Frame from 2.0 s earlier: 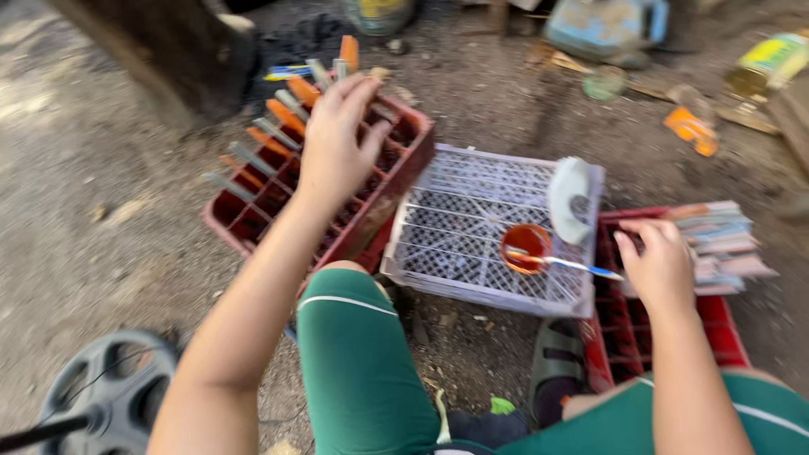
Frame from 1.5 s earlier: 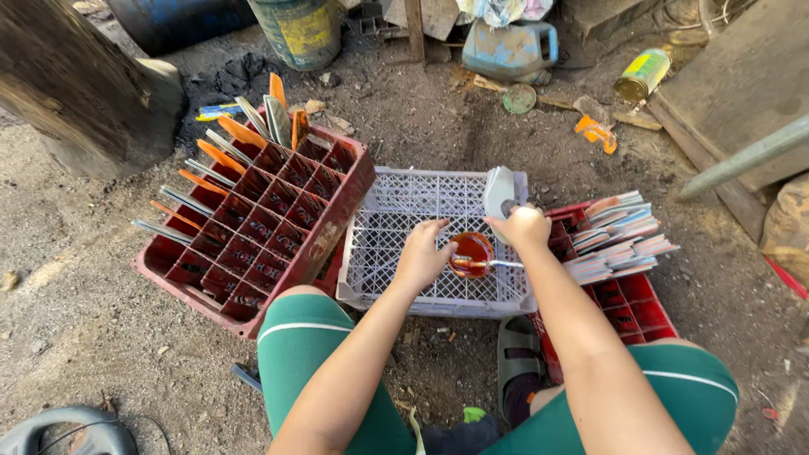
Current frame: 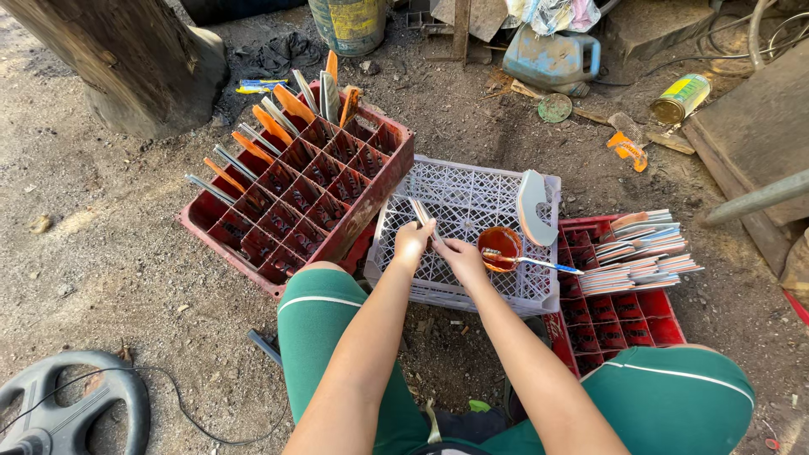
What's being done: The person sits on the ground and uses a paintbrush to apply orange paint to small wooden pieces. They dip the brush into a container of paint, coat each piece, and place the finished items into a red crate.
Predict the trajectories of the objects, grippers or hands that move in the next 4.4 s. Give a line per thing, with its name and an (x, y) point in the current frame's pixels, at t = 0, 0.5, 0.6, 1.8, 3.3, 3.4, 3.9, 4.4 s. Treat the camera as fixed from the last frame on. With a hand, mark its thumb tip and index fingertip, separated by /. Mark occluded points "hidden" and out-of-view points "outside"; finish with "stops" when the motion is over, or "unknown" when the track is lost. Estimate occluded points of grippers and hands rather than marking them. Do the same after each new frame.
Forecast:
blue and white brush: (532, 262) (532, 262) (532, 262) hidden (521, 252) (522, 254) (525, 252) (539, 240)
curved pale gray pieces: (423, 221) (437, 210) (445, 206) (557, 237) (500, 210) stops
curved peach-orange piece: hidden (434, 255) (437, 255) (413, 224) stops
left hand: (434, 219)/(433, 231) (426, 199)/(426, 203) (433, 193)/(425, 193) (528, 273)/(533, 236) (482, 248)/(479, 221) stops
right hand: (436, 243)/(434, 243) (454, 246)/(458, 222) (460, 250)/(466, 217) (592, 194)/(575, 209) (534, 258)/(538, 254) (524, 260)/(538, 259) (526, 262)/(545, 255) (555, 249)/(560, 243)

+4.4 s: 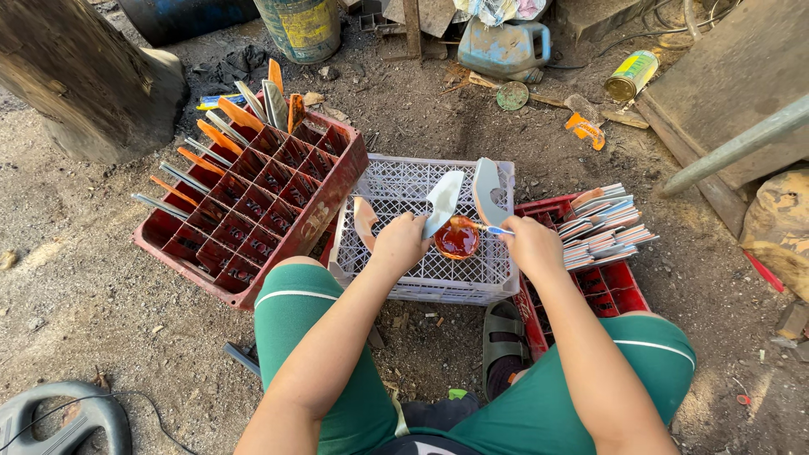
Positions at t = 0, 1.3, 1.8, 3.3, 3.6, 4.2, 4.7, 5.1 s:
blue and white brush: (489, 229) (491, 244) (510, 234) (508, 254) (503, 231) (472, 237) (479, 230) (485, 224)
curved pale gray pieces: (441, 206) (433, 208) (437, 208) (435, 202) (436, 203) (451, 208) (457, 214) (458, 214)
right hand: (501, 236)/(506, 230) (504, 249)/(506, 244) (528, 242)/(529, 235) (517, 256)/(523, 253) (511, 235)/(504, 238) (490, 241)/(495, 237) (486, 240)/(491, 237) (495, 232)/(498, 230)

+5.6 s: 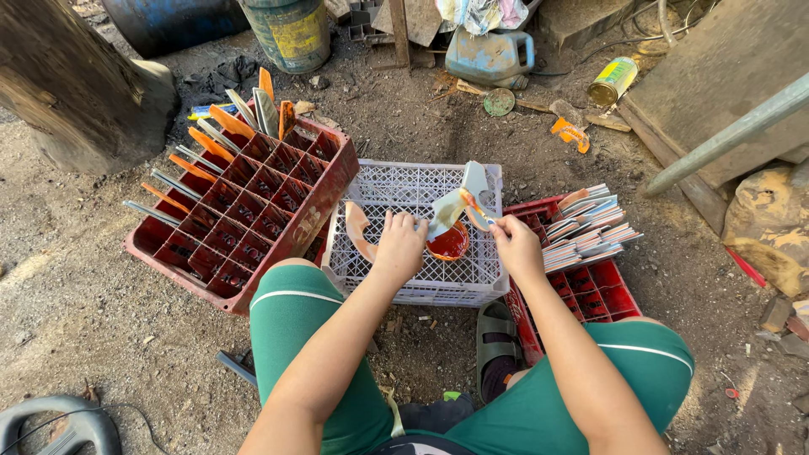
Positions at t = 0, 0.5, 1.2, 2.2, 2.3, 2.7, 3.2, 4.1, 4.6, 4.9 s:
blue and white brush: (484, 216) (486, 212) (505, 212) (484, 209) (484, 209) (460, 223) (470, 219) (504, 212) (468, 219) (482, 208)
curved pale gray pieces: (446, 211) (444, 210) (428, 211) (437, 215) (435, 215) (433, 215) (426, 208) (427, 207) (428, 212) (433, 215)
left hand: (414, 248)/(424, 219) (418, 245)/(423, 218) (421, 215)/(429, 217) (419, 217)/(442, 219) (417, 217)/(439, 220) (416, 214)/(437, 220) (407, 211)/(432, 212) (408, 212)/(433, 214) (411, 214)/(433, 218) (416, 217)/(436, 220)
right hand: (494, 225)/(499, 224) (493, 223)/(490, 210) (510, 216)/(501, 209) (485, 223)/(484, 211) (483, 224)/(482, 211) (481, 225)/(479, 213) (477, 233)/(475, 219) (513, 216)/(503, 212) (481, 230)/(476, 219) (485, 221)/(484, 211)

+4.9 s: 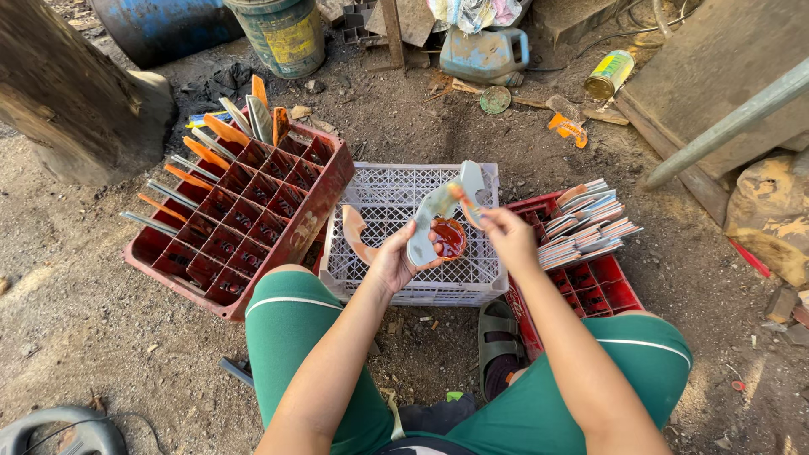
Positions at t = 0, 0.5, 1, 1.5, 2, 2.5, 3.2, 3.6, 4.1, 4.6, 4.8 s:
blue and white brush: (475, 210) (471, 216) (504, 206) (488, 213) (485, 204) (496, 196) (450, 238) (452, 238) (463, 230) (451, 240) (499, 215)
curved pale gray pieces: (426, 219) (418, 212) (424, 214) (420, 211) (422, 214) (423, 204) (421, 210) (432, 210) (428, 214) (415, 193) (412, 183)
left hand: (409, 221)/(429, 224) (398, 215)/(425, 216) (406, 219)/(431, 224) (402, 215)/(427, 214) (403, 216)/(428, 219) (409, 242)/(404, 219) (402, 244)/(386, 193) (408, 247)/(395, 194) (406, 250)/(392, 194) (408, 229)/(384, 187) (418, 211)/(417, 207)
right hand: (479, 223)/(478, 213) (479, 226)/(479, 216) (506, 214)/(507, 208) (498, 222)/(491, 218) (487, 219)/(485, 211) (499, 212)/(497, 204) (462, 245)/(460, 235) (464, 244)/(463, 233) (473, 237)/(473, 226) (462, 243)/(454, 242) (493, 215)/(476, 228)

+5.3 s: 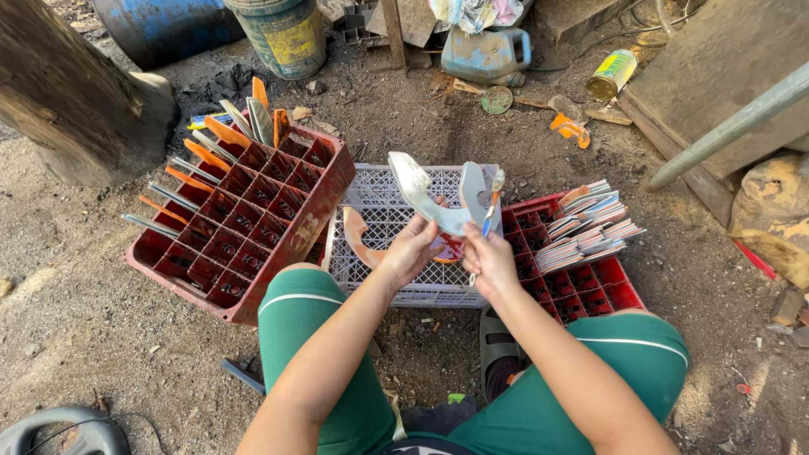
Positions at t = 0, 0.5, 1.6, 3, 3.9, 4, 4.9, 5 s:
blue and white brush: (487, 224) (502, 213) (495, 211) (471, 239) (477, 227) (462, 243) (470, 239) (457, 255)
curved pale gray pieces: (423, 202) (460, 242) (451, 244) (438, 235) (441, 237) stops
left hand: (434, 223)/(439, 203) (420, 274)/(441, 227) (422, 272)/(424, 252) (403, 256)/(411, 239) (404, 257)/(415, 239) (401, 264)/(408, 244) stops
right hand: (472, 225)/(466, 231) (489, 233)/(486, 230) (493, 219)/(487, 228) (471, 247)/(473, 241) (478, 236)/(482, 232) (476, 244)/(480, 239) (477, 248)/(480, 241) (473, 250)/(475, 244)

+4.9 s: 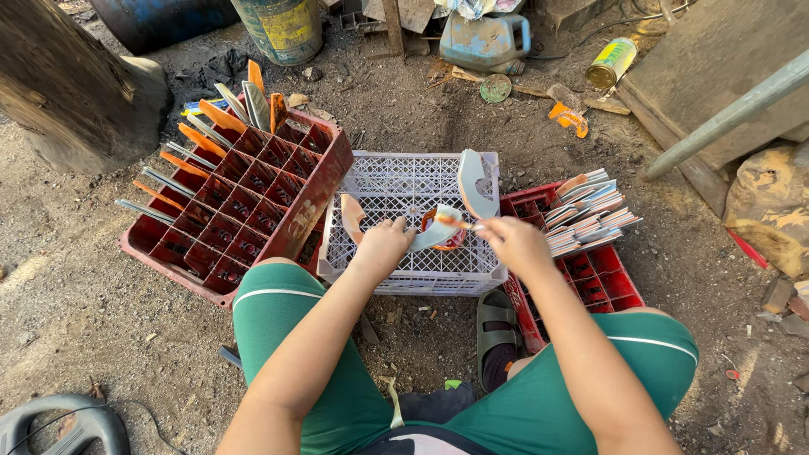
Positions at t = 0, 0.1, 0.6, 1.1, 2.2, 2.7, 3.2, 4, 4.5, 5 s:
blue and white brush: (470, 226) (456, 242) (484, 218) (477, 216) (456, 231) (470, 222) (470, 222) (463, 226) (463, 223) (457, 226)
curved pale gray pieces: (437, 229) (437, 229) (433, 228) (405, 212) (422, 244) (425, 240) (416, 236) (418, 238) stops
left hand: (396, 247)/(410, 230) (395, 246)/(406, 232) (395, 247)/(400, 235) (396, 215)/(418, 210) (410, 244)/(432, 241) (414, 245)/(435, 241) (405, 239)/(426, 234) (406, 240)/(429, 238) (409, 249)/(432, 244) (407, 248)/(430, 244)

